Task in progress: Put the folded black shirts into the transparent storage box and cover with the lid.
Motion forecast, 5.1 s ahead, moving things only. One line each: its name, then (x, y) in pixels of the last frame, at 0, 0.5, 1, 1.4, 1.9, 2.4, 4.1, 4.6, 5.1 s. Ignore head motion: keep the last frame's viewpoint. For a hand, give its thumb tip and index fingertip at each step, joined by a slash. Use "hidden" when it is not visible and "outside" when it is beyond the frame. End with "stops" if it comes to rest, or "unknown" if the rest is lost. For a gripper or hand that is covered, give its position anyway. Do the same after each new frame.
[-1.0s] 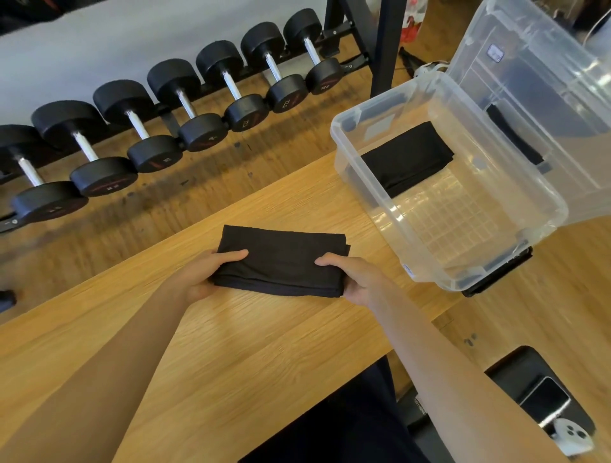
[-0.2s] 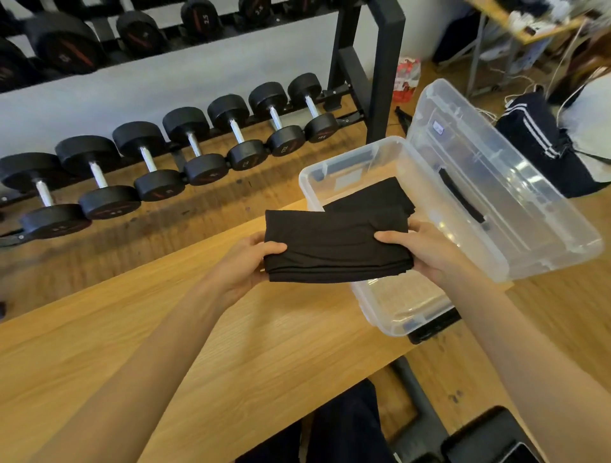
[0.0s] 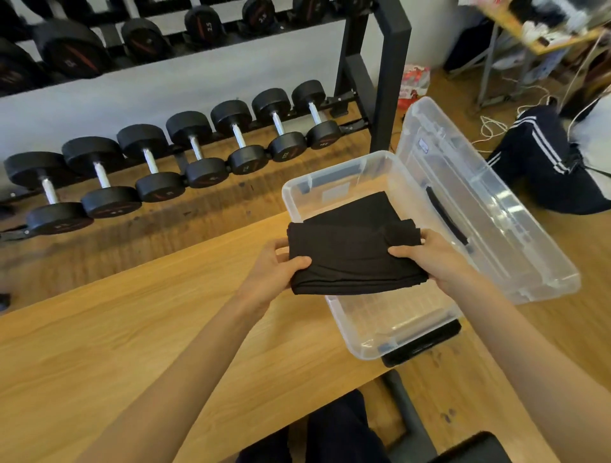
folded black shirt: (355, 258) (382, 263) (378, 265) (382, 264) (378, 266) (388, 265) (380, 262) stops
transparent lid with black handle: (479, 205) (479, 205) (479, 205) (479, 205) (479, 205) (479, 205) (471, 205) (517, 170) (563, 141)
left hand: (309, 258)/(294, 239) (356, 276)/(361, 250) (359, 292)/(349, 262) (355, 289)/(346, 249) (353, 297)/(350, 250) (375, 263)/(362, 235) (404, 155)/(409, 132) (438, 110)/(444, 75) (432, 53)/(437, 28)
right hand: (387, 248)/(401, 236) (416, 254)/(414, 233) (408, 264)/(408, 228) (414, 263)/(404, 221) (402, 266)/(399, 234) (406, 255)/(410, 225) (506, 286)/(513, 265) unknown

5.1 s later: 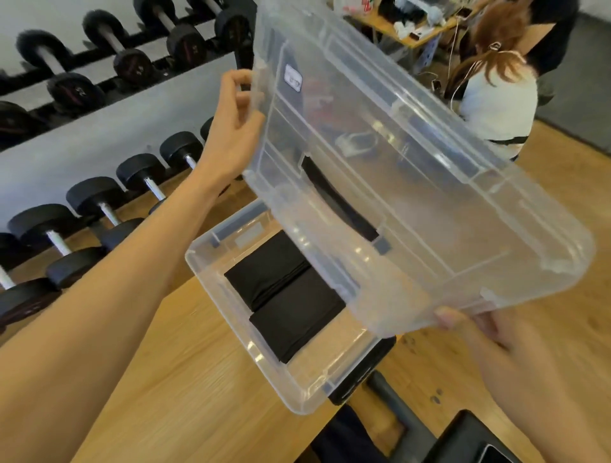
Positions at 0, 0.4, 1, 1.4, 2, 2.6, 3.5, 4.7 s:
transparent storage box: (291, 305) (291, 305) (291, 305) (298, 299) (286, 302) (261, 304) (260, 298) (261, 296)
transparent lid with black handle: (391, 172) (309, 270) (298, 286) (301, 287) (287, 293) (259, 297) (257, 289) (257, 289)
left hand: (266, 106)/(263, 82) (245, 184)/(249, 172) (248, 205)/(249, 194) (250, 208)/(251, 195) (216, 234)/(216, 218) (163, 310)/(165, 307) (163, 309)/(158, 321) (160, 310)/(146, 307)
right hand: (442, 317)/(436, 342) (358, 343)/(359, 333) (351, 328)/(366, 358) (358, 328)/(362, 351) (359, 312)/(365, 331) (331, 253)/(341, 269) (329, 245)/(351, 249) (324, 244)/(333, 254)

